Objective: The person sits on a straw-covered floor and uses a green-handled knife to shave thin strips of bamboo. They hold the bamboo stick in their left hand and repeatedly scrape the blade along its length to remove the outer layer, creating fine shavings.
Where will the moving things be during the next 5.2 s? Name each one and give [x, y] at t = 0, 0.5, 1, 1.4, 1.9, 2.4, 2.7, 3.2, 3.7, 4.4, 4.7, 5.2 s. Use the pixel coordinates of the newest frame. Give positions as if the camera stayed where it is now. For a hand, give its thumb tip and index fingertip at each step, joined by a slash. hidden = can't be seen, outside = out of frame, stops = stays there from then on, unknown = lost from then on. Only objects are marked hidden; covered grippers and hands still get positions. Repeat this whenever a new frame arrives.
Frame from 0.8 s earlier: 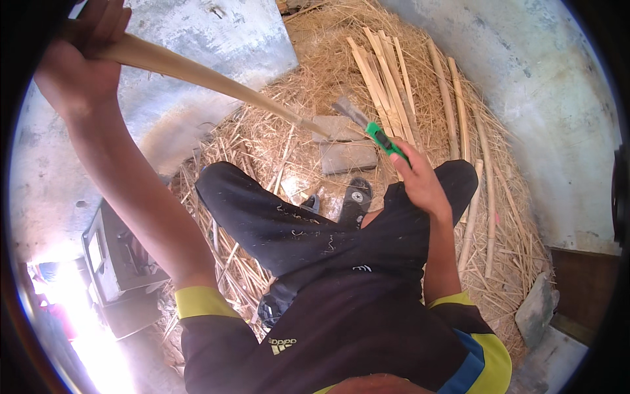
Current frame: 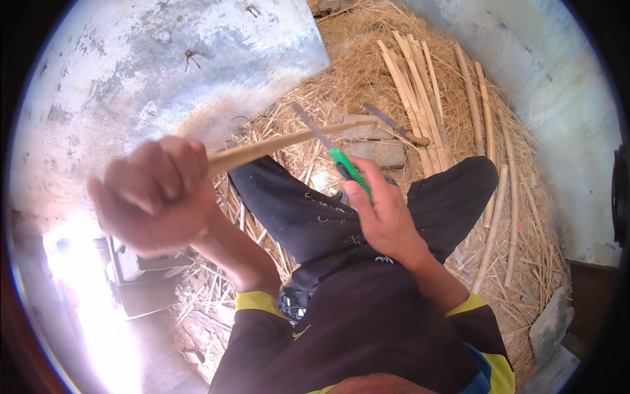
long bamboo strip: [283, 141] [304, 163] [313, 160] [304, 155] [303, 153] [300, 151] [305, 151] [297, 156] [296, 163] [307, 198] [305, 203] [303, 206]
green-handled utility knife: [337, 155] [314, 208] [316, 204] [326, 173] [307, 183] [304, 173] [314, 161] [298, 181] [299, 194] [326, 205] [323, 212] [342, 197]
left hand: [92, 186]/[143, 214] [224, 272]/[261, 257] [245, 255]/[279, 248] [221, 240]/[255, 242] [215, 233]/[249, 244] [207, 233]/[241, 248] [218, 235]/[248, 249] [199, 245]/[238, 257] [194, 263]/[234, 276] [167, 330]/[214, 341] [172, 339]/[220, 345] [179, 344]/[223, 343]
right hand: [351, 185]/[352, 170] [328, 228]/[328, 210] [327, 213]/[341, 206] [332, 186]/[343, 181] [319, 189]/[328, 183] [321, 175]/[328, 169] [327, 167]/[330, 157] [309, 190]/[317, 182] [313, 203]/[319, 192] [331, 216]/[342, 206] [335, 232]/[345, 225] [350, 210]/[363, 204]

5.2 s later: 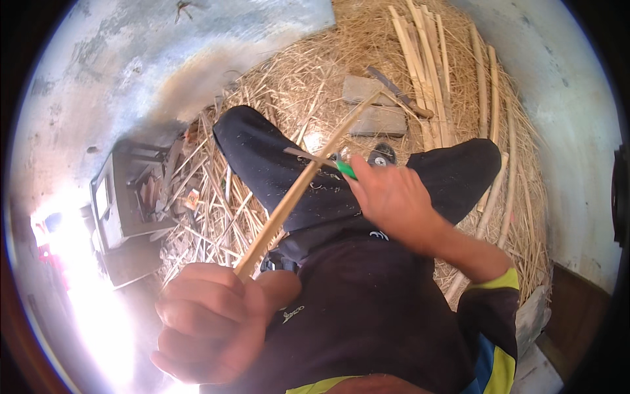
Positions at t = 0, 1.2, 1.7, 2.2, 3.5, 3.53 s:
long bamboo strip: [303, 180] [318, 164] [323, 164] [297, 186] [319, 169] [316, 168]
green-handled utility knife: [342, 166] [365, 131] [419, 123] [319, 184] [333, 152] [330, 153]
left hand: [160, 362]/[209, 349] [139, 347]/[190, 342] [137, 331]/[189, 333] [155, 365]/[194, 340] [150, 347]/[195, 340] [138, 335]/[188, 335]
right hand: [350, 182]/[365, 177] [369, 141]/[378, 138] [417, 131]/[425, 130] [321, 214]/[338, 205] [337, 167]/[348, 157] [336, 166]/[348, 156]

